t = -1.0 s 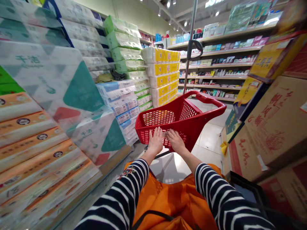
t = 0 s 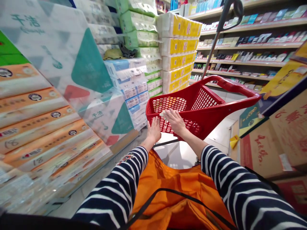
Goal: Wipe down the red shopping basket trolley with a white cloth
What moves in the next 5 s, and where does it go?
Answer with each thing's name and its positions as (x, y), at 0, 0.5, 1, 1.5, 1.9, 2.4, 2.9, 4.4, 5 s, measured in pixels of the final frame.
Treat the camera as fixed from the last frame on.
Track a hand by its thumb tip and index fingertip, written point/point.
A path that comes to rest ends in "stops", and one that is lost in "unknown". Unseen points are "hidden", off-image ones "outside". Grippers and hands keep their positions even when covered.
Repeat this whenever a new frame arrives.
red shopping basket trolley: (189, 112) (190, 110) (185, 118) (192, 115) (193, 116) (195, 113) (195, 109) (189, 107) (183, 109)
white cloth: (164, 114) (160, 122) (221, 102) (181, 113) (179, 116) (186, 117) (194, 117) (184, 125) (181, 126)
left hand: (158, 131)/(159, 119) (153, 127)/(152, 116) (158, 125)/(155, 114) (163, 129)/(160, 117) (168, 132)/(166, 119) (167, 137)/(167, 123) (174, 137)/(175, 124) (185, 131)/(188, 125) (164, 132)/(164, 120)
right hand: (170, 120)/(164, 114) (165, 127)/(159, 122) (230, 106)/(223, 100) (183, 117)/(180, 111) (182, 123)/(179, 116) (192, 125)/(186, 117) (202, 126)/(195, 117) (189, 129)/(184, 121) (184, 130)/(179, 126)

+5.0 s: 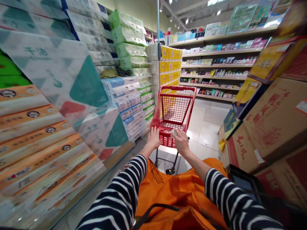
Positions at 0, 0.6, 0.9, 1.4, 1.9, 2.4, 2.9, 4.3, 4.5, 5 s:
white cloth: (172, 133) (177, 132) (173, 130) (164, 128) (162, 126) (169, 128) (160, 133) hidden hidden hidden
left hand: (158, 140)/(157, 128) (164, 141)/(161, 128) (165, 140)/(163, 128) (160, 136)/(160, 125) (156, 134)/(159, 126) (154, 133)/(155, 125) (157, 130)/(163, 134) (159, 147)/(159, 137) (162, 147)/(162, 138) (166, 149)/(167, 139)
right hand: (175, 136)/(171, 133) (181, 138)/(176, 131) (177, 137)/(172, 131) (167, 135)/(162, 129) (165, 132)/(161, 127) (173, 133)/(169, 127) (161, 140)/(158, 134) (167, 142)/(163, 140) (170, 143)/(165, 141) (174, 146)/(170, 144)

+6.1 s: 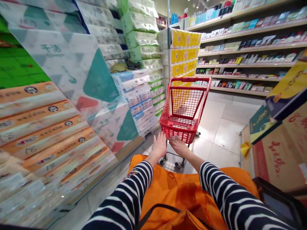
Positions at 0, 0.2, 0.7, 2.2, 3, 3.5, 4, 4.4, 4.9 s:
red shopping basket trolley: (182, 112) (183, 111) (182, 112) (186, 111) (185, 114) (191, 117) (189, 116) (190, 119) (193, 121)
white cloth: hidden hidden hidden (181, 133) (196, 128) (214, 128) (214, 131) (212, 128) (225, 130)
left hand: (163, 145)/(164, 134) (158, 141)/(158, 130) (161, 144)/(162, 132) (174, 144)/(176, 132) (171, 138)/(173, 126) (186, 141)/(191, 130) (192, 138)/(196, 127) (188, 131)/(192, 119) (177, 127)/(181, 116)
right hand: (171, 144)/(168, 142) (168, 137)/(162, 134) (171, 145)/(167, 143) (186, 139)/(179, 135) (197, 132)/(194, 127) (216, 131)/(211, 127) (218, 134)/(212, 131) (218, 134)/(211, 128) (233, 136)/(227, 128)

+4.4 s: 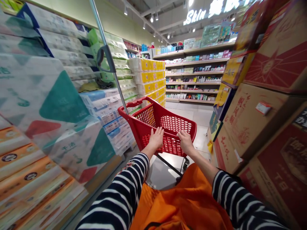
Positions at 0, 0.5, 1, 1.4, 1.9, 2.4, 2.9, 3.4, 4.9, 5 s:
red shopping basket trolley: (161, 129) (163, 131) (164, 135) (168, 136) (169, 138) (169, 136) (166, 133) (166, 131) (164, 130) (163, 131)
white cloth: (178, 134) (188, 135) (169, 133) (170, 133) (133, 105) (133, 105) (134, 114) (151, 121) (170, 130) (170, 129)
left hand: (160, 140)/(163, 130) (151, 138)/(153, 128) (146, 139)/(149, 128) (157, 141)/(157, 128) (129, 108)/(125, 98) (128, 114)/(131, 106) (132, 123)/(137, 116) (153, 128)/(155, 123) (172, 135)/(173, 127) (171, 134)/(173, 129)
right hand: (183, 138)/(178, 134) (193, 138)/(189, 133) (174, 139)/(168, 132) (174, 137)/(170, 130) (157, 134)/(156, 121) (160, 135)/(154, 127) (158, 137)/(153, 133) (182, 139)/(180, 132) (170, 140)/(170, 128) (169, 138)/(169, 127)

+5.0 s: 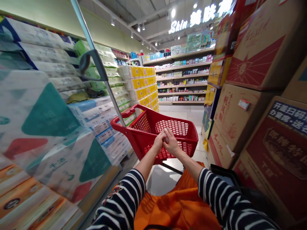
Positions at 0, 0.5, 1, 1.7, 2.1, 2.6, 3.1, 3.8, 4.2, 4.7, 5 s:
white cloth: (165, 132) (172, 134) (178, 136) (180, 137) (148, 133) (126, 143) (134, 141) (132, 146) (131, 149) (145, 148) (143, 146)
left hand: (166, 137)/(168, 131) (146, 140)/(146, 130) (145, 144)/(146, 131) (142, 145)/(143, 132) (139, 147)/(137, 134) (123, 161)/(119, 148) (133, 143)/(134, 142) unknown
right hand: (164, 142)/(163, 130) (187, 139)/(185, 135) (179, 139)/(177, 134) (179, 140)/(179, 135) (152, 137)/(147, 133) (130, 148)/(125, 147) (135, 144)/(132, 140) (127, 138)/(123, 136) (136, 149)/(131, 147) (146, 157)/(143, 155) (146, 146)/(141, 142)

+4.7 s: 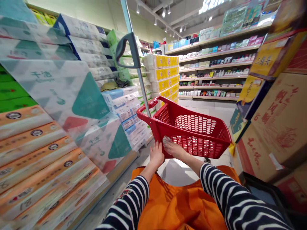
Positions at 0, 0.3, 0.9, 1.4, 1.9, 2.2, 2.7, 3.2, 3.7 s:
white cloth: (166, 140) (166, 139) (168, 131) (170, 140) (183, 145) (197, 137) (219, 140) (206, 143) (195, 144)
left hand: (161, 153)/(161, 142) (168, 141)/(167, 135) (163, 136)/(167, 138) (168, 153)/(167, 143) (177, 157)/(177, 145) (186, 154)/(187, 143) (194, 156)/(197, 145) (191, 155)/(194, 144) (186, 152)/(188, 141)
right hand: (167, 149)/(164, 147) (169, 139)/(165, 133) (170, 134)/(164, 132) (173, 146)/(169, 143) (185, 151)/(180, 146) (198, 142)/(193, 135) (220, 146)/(216, 138) (209, 149)/(205, 141) (197, 145)/(192, 140)

